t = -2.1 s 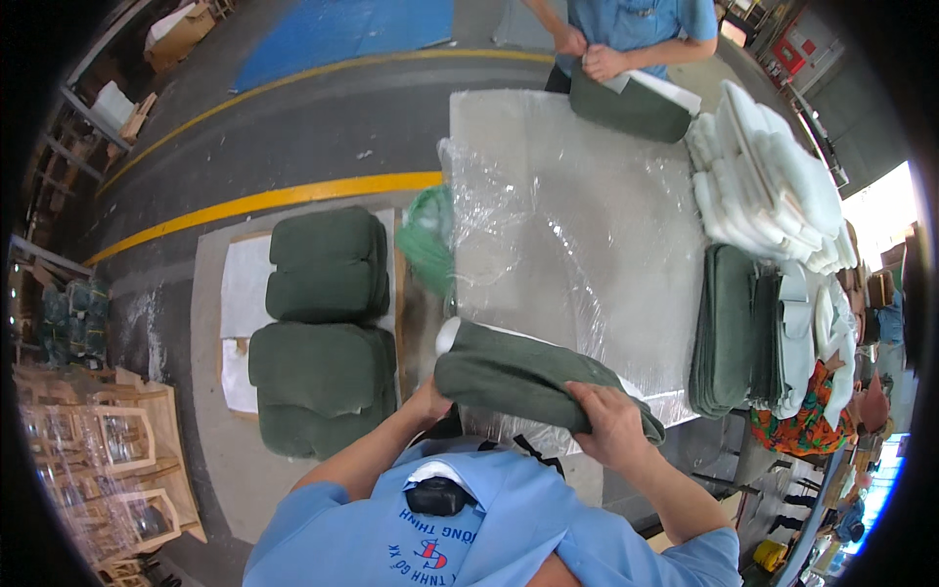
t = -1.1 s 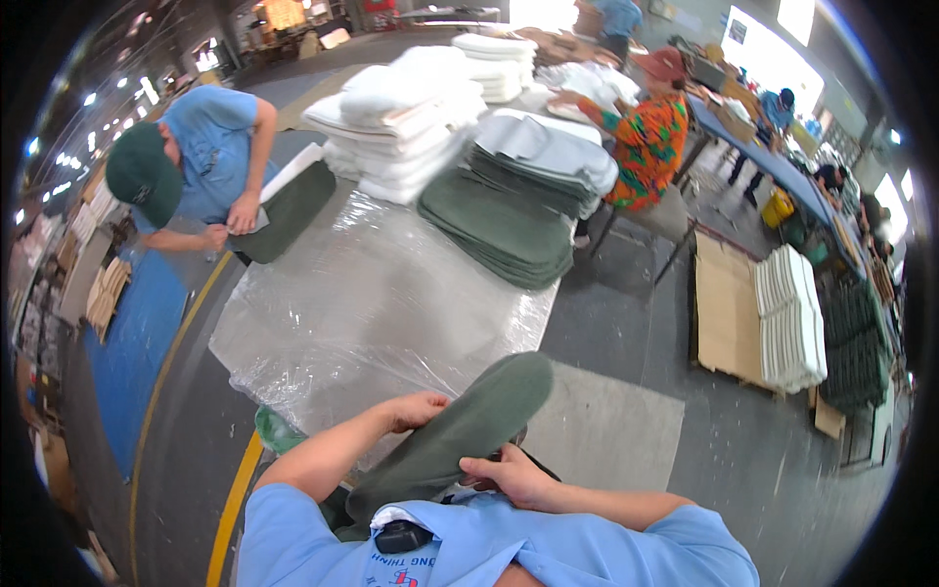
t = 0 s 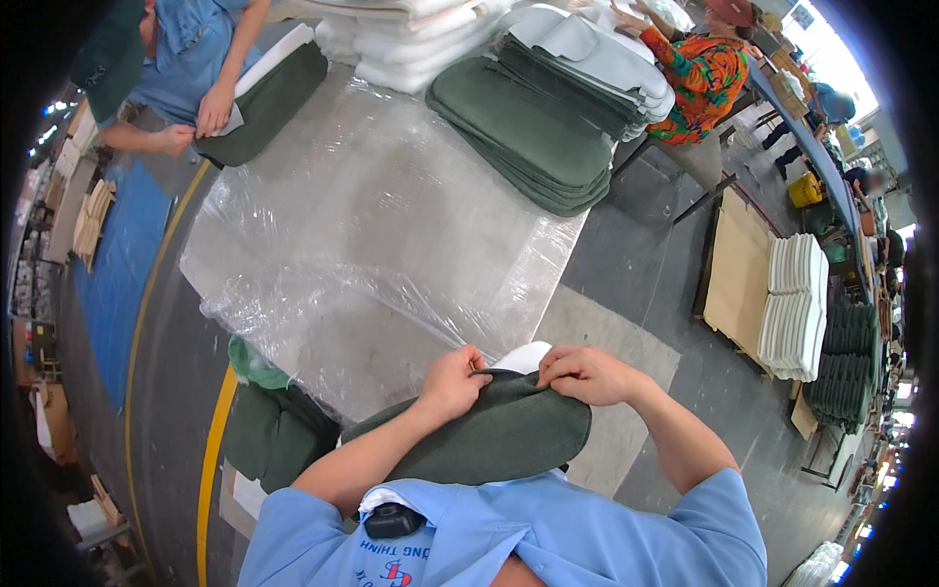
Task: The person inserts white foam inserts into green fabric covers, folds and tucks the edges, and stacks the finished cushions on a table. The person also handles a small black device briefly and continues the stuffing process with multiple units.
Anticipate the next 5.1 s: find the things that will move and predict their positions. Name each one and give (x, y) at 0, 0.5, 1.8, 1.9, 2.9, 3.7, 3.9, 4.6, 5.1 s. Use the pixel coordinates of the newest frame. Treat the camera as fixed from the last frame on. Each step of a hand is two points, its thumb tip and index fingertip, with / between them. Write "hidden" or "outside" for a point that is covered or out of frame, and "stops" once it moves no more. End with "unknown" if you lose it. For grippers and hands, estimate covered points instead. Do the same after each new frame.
green fabric cushion with white foam insert: (477, 433) (472, 447) (474, 447) (474, 447) (478, 449) stops
left hand: (485, 379)/(477, 373) (492, 415)/(498, 408) (519, 414)/(517, 406) (519, 415)/(517, 408) (535, 404)/(521, 396) (536, 383)/(536, 389) (538, 389)/(538, 395) (538, 400)/(533, 395) (549, 392)/(546, 401)
right hand: (557, 388)/(542, 387) (553, 381)/(539, 379) (545, 399)/(534, 388) (546, 400)/(535, 389) (548, 383)/(543, 388) (551, 367)/(550, 364) (558, 382)/(561, 379) (562, 398)/(561, 389) (566, 407)/(568, 399)

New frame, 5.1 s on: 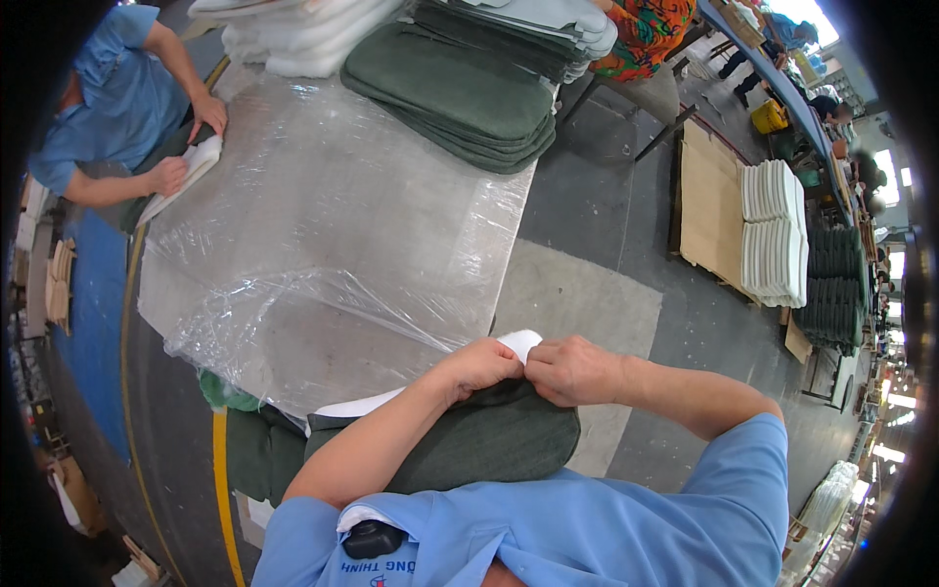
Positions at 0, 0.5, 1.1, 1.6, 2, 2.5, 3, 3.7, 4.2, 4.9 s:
green fabric cushion with white foam insert: (462, 440) (463, 436) (459, 438) (462, 421) (467, 395) (465, 397) (446, 395) (421, 367) (455, 370) (449, 368)
black smartphone: hidden hidden hidden hidden hidden hidden (397, 15) (397, 15) (397, 15) (360, 31)
left hand: (523, 369)/(521, 378) (514, 365)/(513, 376) (514, 352)/(513, 355) (486, 358)/(474, 354) (455, 333)/(453, 327) (446, 354)/(445, 344) (447, 340)/(452, 329) (408, 318)/(412, 315) (439, 325)/(435, 323) (438, 334)/(433, 337)
right hand: (542, 386)/(542, 377) (541, 381)/(536, 370) (537, 359)/(535, 351) (509, 341)/(515, 341) (480, 305)/(482, 301) (504, 336)/(491, 331) (498, 320)/(487, 310) (470, 275)/(463, 279) (514, 278)/(500, 281) (412, 121)/(430, 89)

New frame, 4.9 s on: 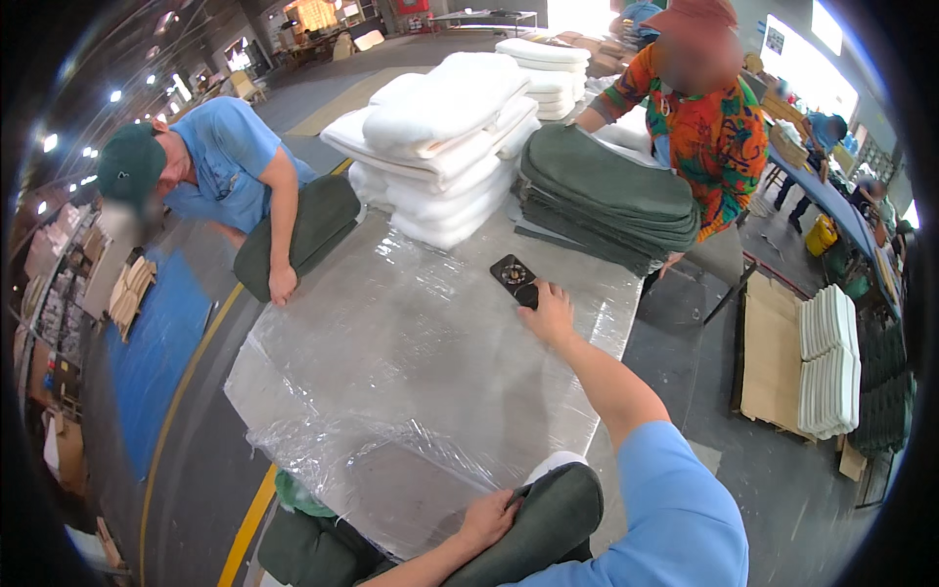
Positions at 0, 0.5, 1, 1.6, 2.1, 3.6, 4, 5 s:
black smartphone: (518, 282) (507, 276) (485, 326) (429, 361) (485, 338) (475, 339) (453, 339) (409, 337)
left hand: (520, 500)/(514, 501) (521, 504)/(519, 503) (523, 498)/(516, 499) (523, 498)/(519, 490) (497, 373)/(503, 370) (503, 342)/(504, 335) (494, 349)/(492, 341) (496, 322)/(492, 319)
right hand: (519, 310)/(535, 280) (509, 301)/(525, 268) (496, 344)/(501, 307) (469, 380)/(468, 342) (513, 371)/(522, 335) (555, 282)/(535, 235) (508, 328)/(494, 309) (497, 290)/(478, 278)

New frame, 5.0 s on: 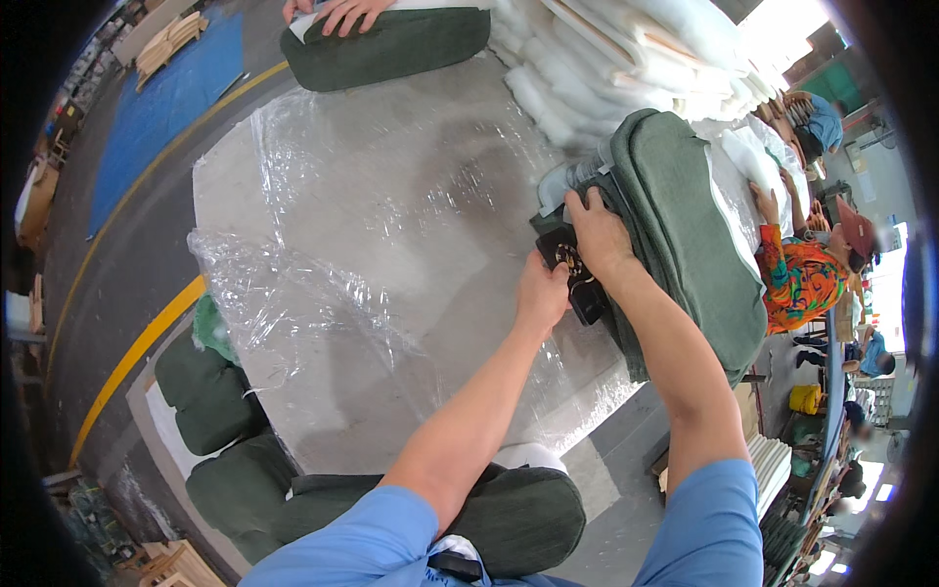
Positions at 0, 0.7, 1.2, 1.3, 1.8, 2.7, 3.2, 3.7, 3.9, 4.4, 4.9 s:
green fabric cushion with white foam insert: (477, 519) (477, 519) (450, 524) (454, 534) (457, 531) (468, 555) (486, 553) (488, 541) (483, 539) (480, 562) (482, 570)
left hand: (562, 262)/(557, 254) (559, 262)/(552, 266) (432, 476)/(432, 449) (443, 489)/(438, 464) (481, 449)/(471, 454) (497, 479)/(480, 474) (513, 498)/(502, 490) (526, 489)/(512, 485) (527, 485)/(511, 480) (493, 499)/(493, 494) (488, 511)/(503, 509)
right hand: (585, 228)/(574, 201) (563, 263)/(553, 235) (558, 455)/(543, 447) (562, 465)/(549, 450) (521, 472)/(515, 460) (545, 510)/(528, 490) (534, 523)/(510, 512) (511, 523)/(484, 511) (504, 518)/(478, 504) (526, 507)/(521, 501) (527, 520)/(524, 515)

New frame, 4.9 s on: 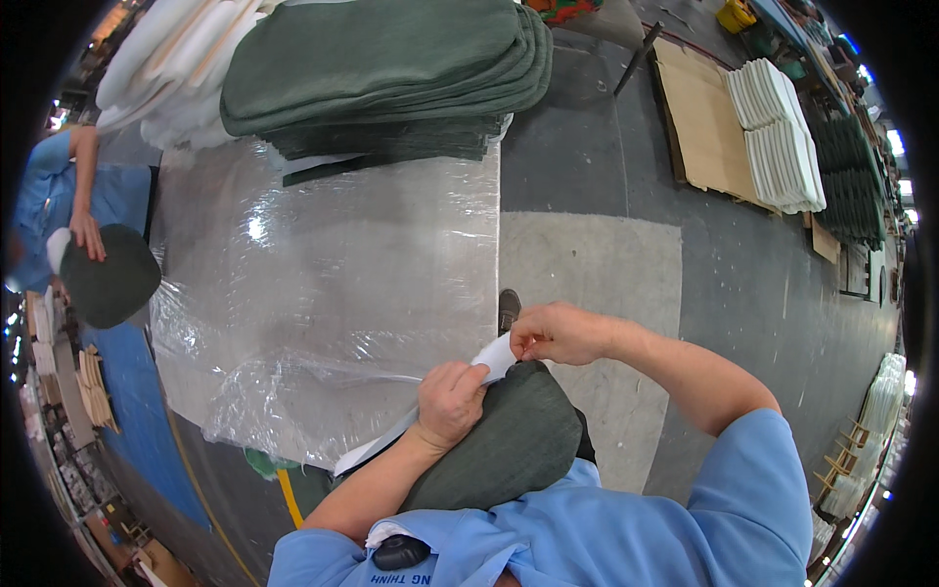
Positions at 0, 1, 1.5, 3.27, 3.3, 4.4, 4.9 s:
left hand: (483, 383)/(485, 371) (504, 382)/(500, 376) (530, 368)/(516, 372) (531, 377)/(517, 375) (530, 377)/(517, 375) (522, 386)/(533, 375) (511, 389)/(524, 352)
right hand: (526, 357)/(522, 355) (529, 371)/(532, 365) (546, 366)/(550, 366) (525, 394)/(523, 393) (521, 393)/(519, 392) (553, 380)/(533, 387) (524, 374)/(512, 395)

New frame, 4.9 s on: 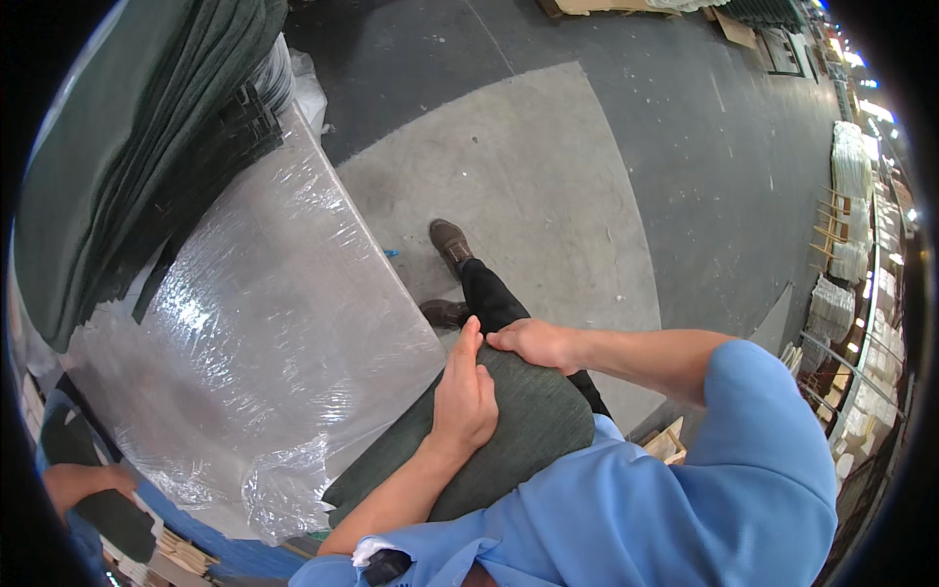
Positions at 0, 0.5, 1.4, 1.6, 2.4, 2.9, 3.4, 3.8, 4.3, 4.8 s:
green fabric cushion with white foam insert: (487, 445) (440, 445) (460, 428) (456, 439) (418, 454) (344, 565) (414, 500) (416, 441) (416, 449) (419, 449)
left hand: (478, 369)/(469, 321) (389, 353)/(397, 328) (417, 349)/(414, 330) (421, 345)/(414, 322) (448, 526)/(425, 485) outside/(320, 576) (426, 550)/(356, 526) (444, 489)/(370, 416) (457, 310)/(431, 326) (458, 331)/(429, 332)
right hand: (484, 335)/(485, 357) (470, 310)/(444, 352) (503, 270)/(457, 309) (481, 270)/(451, 309) (461, 344)/(441, 305) (455, 425)/(421, 364) (437, 385)/(450, 387) (454, 345)/(456, 360) (443, 334)/(433, 346) (444, 327)/(433, 340)

